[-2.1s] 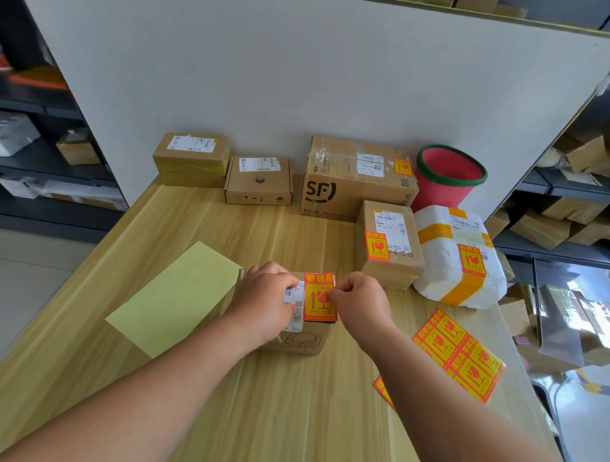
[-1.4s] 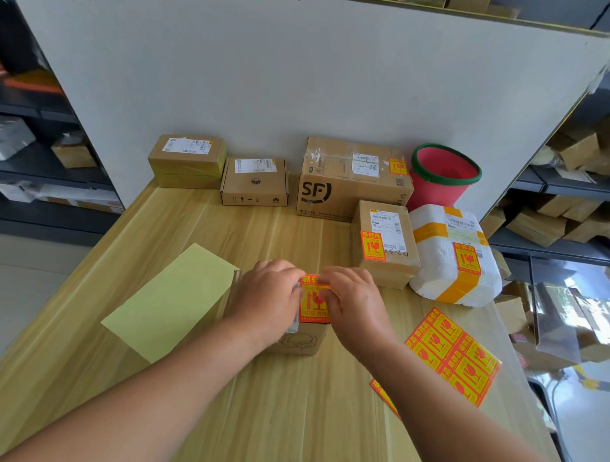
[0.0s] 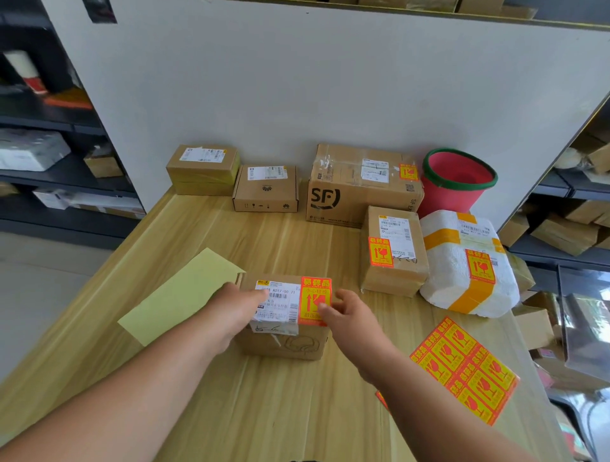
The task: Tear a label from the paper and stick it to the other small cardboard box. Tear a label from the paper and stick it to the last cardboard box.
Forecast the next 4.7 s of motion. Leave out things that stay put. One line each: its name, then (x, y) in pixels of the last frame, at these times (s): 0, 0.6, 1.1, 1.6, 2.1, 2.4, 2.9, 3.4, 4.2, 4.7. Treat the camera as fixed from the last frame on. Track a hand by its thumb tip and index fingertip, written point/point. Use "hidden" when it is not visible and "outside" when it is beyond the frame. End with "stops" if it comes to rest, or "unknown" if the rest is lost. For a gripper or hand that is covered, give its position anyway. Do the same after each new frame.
cardboard box with headphone drawing: (284, 317) (332, 216) (337, 207) stops
flat Huawei cardboard box: (266, 188) (266, 188) (266, 188) (266, 188) (266, 188) (266, 185) (271, 183) (232, 192) (297, 331) (299, 325)
red and yellow fragile label: (315, 300) (359, 206) (362, 192) stops
left hand: (264, 290)/(244, 291) (307, 207)/(304, 188) (314, 190)/(300, 181) (256, 193)/(240, 182) (228, 187)/(215, 182) (237, 187)/(227, 187) (241, 179)/(236, 169) (185, 202)/(180, 183) (269, 372)/(262, 354) (258, 311)/(257, 297)
right hand: (320, 303)/(329, 290) (362, 214)/(356, 205) (358, 200)/(353, 190) (293, 194)/(303, 175) (270, 186)/(285, 181) (282, 190)/(302, 188) (282, 200)/(297, 210) (258, 220)/(267, 225) (351, 331)/(365, 311) (319, 342)/(327, 334)

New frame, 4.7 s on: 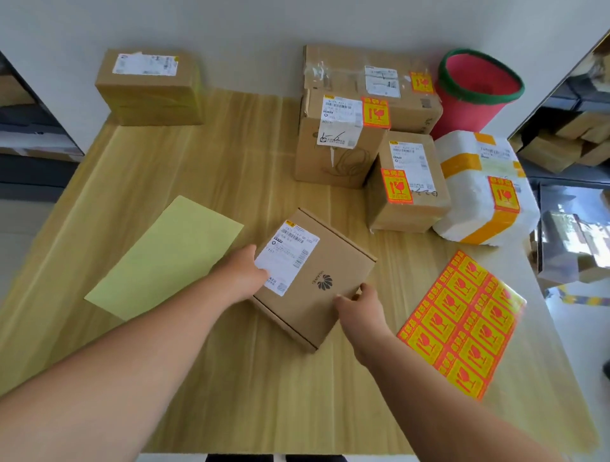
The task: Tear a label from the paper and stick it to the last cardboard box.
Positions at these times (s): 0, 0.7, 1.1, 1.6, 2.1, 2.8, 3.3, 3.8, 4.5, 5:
pale yellow backing paper: (164, 259) (164, 259) (174, 267) (175, 262) (204, 209) (350, 199) (418, 216) (402, 227) (386, 159) (522, 82)
left hand: (264, 268)/(257, 251) (192, 246)/(175, 213) (167, 276)/(143, 233) (162, 258)/(123, 217) (158, 188)/(151, 192) (291, 217)/(317, 185) (367, 245)/(363, 236) (336, 249)/(342, 225) (325, 167)/(340, 165) (437, 106)/(419, 90)
right hand: (340, 295)/(347, 285) (238, 237)/(253, 203) (206, 238)/(235, 211) (201, 234)/(218, 204) (250, 182)/(286, 153) (387, 219)/(393, 222) (479, 261)/(485, 238) (453, 274)/(458, 238) (438, 219)/(428, 190) (563, 101)/(569, 96)

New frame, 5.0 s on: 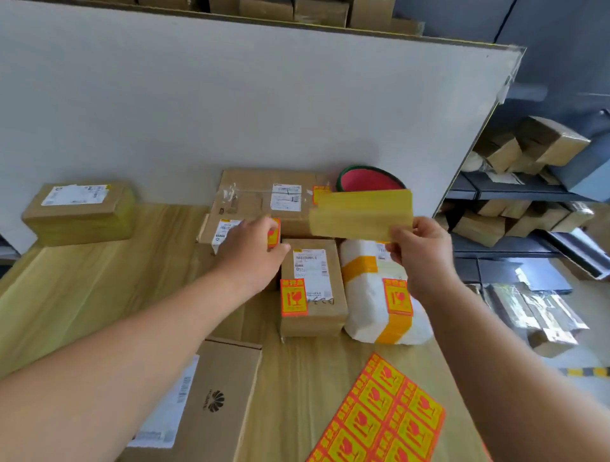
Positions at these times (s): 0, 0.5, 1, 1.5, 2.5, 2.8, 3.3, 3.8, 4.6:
pale yellow backing paper: (361, 214) (374, 181) (372, 193) stops
sheet of red and yellow fragile labels: (381, 417) (381, 417) (381, 417) (381, 417) (352, 454) (336, 435) (281, 449) outside outside
left hand: (286, 242)/(276, 226) (303, 242)/(301, 218) (312, 248)/(309, 220) (343, 326)/(341, 291) (352, 364)/(344, 325) (338, 397)/(322, 352) (282, 393)/(291, 404) (223, 423)/(208, 451) (389, 399)/(406, 407)
right hand: (394, 230)/(393, 228) (403, 177)/(395, 175) (397, 190)/(395, 176) (425, 331)/(426, 317) (399, 396)/(391, 389) (386, 392)/(376, 386) (294, 387)/(295, 364) (217, 415)/(209, 410) (435, 377)/(421, 391)

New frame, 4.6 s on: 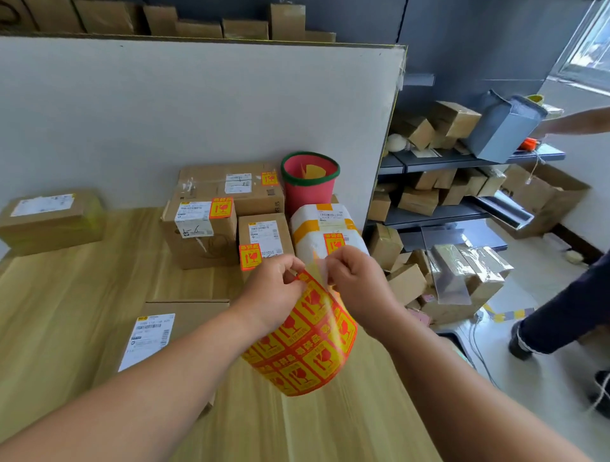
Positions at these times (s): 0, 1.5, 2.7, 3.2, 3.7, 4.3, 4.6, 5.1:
sheet of red and yellow fragile labels: (303, 338) (301, 362) stops
red and yellow fragile label: (318, 271) (245, 314) (132, 344) (140, 340) (169, 346) (180, 358) (181, 349) (183, 351)
left hand: (305, 280)/(313, 279) (253, 297)/(245, 301) (126, 324)/(127, 328) (122, 320)/(131, 322) (113, 341)/(119, 335) (134, 363)/(146, 349) (144, 361)/(156, 345) (145, 366)/(157, 350)
right hand: (332, 259)/(324, 269) (249, 297)/(243, 305) (159, 339)/(146, 346) (164, 332)/(153, 340) (187, 341)/(177, 346) (197, 350)/(190, 356) (197, 339)/(191, 345) (199, 336)/(197, 342)

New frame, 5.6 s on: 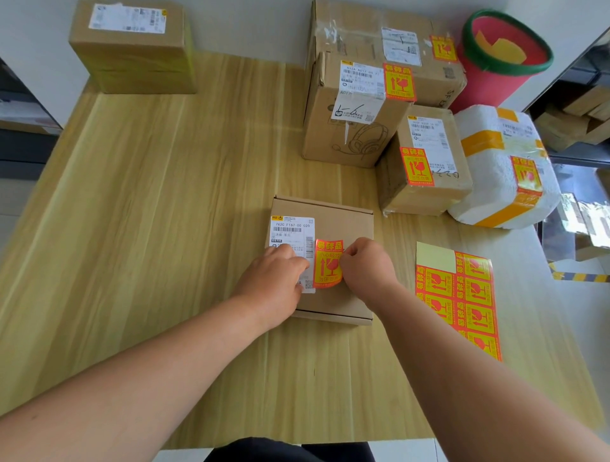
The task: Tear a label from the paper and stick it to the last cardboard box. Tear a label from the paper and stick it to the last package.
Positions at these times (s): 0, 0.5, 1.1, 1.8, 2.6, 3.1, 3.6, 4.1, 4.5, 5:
flat Huawei cardboard box: (319, 259) (320, 260) (320, 258) (320, 258) (305, 240) (241, 161) (248, 116) (252, 88) (256, 66) (257, 75)
red and yellow fragile label: (328, 263) (328, 264) (329, 264) (327, 263) (315, 246) (253, 166) (258, 122) (262, 94) (268, 70) (267, 70)
left hand: (302, 277)/(309, 260) (313, 281)/(320, 262) (315, 280)/(314, 249) (313, 302)/(318, 276) (298, 299)/(249, 233) (227, 219)/(180, 156) (225, 152)/(202, 107) (196, 116)/(208, 114) (213, 86)/(224, 80) (101, 44)/outside
right hand: (351, 252)/(344, 256) (344, 258)/(344, 259) (337, 269)/(341, 242) (342, 290)/(337, 270) (320, 293)/(341, 262) (269, 219)/(285, 182) (267, 162)/(293, 135) (267, 123)/(272, 93) (271, 99)/(277, 69) (161, 59)/(177, 33)

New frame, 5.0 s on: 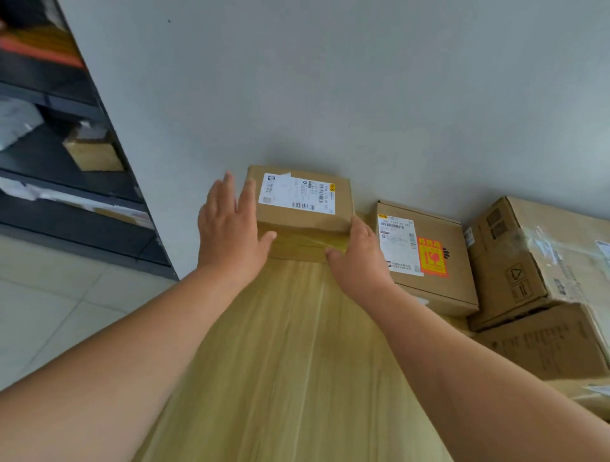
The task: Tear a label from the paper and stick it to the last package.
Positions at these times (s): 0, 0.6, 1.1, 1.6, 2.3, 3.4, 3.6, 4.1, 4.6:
cardboard box with yellowish tape: (298, 211) (289, 326) outside outside hidden hidden hidden hidden hidden
left hand: (272, 229)/(245, 178) (239, 364)/(197, 325) outside outside outside outside outside unknown
right hand: (330, 247)/(350, 217) (351, 370)/(384, 318) outside outside outside outside outside unknown

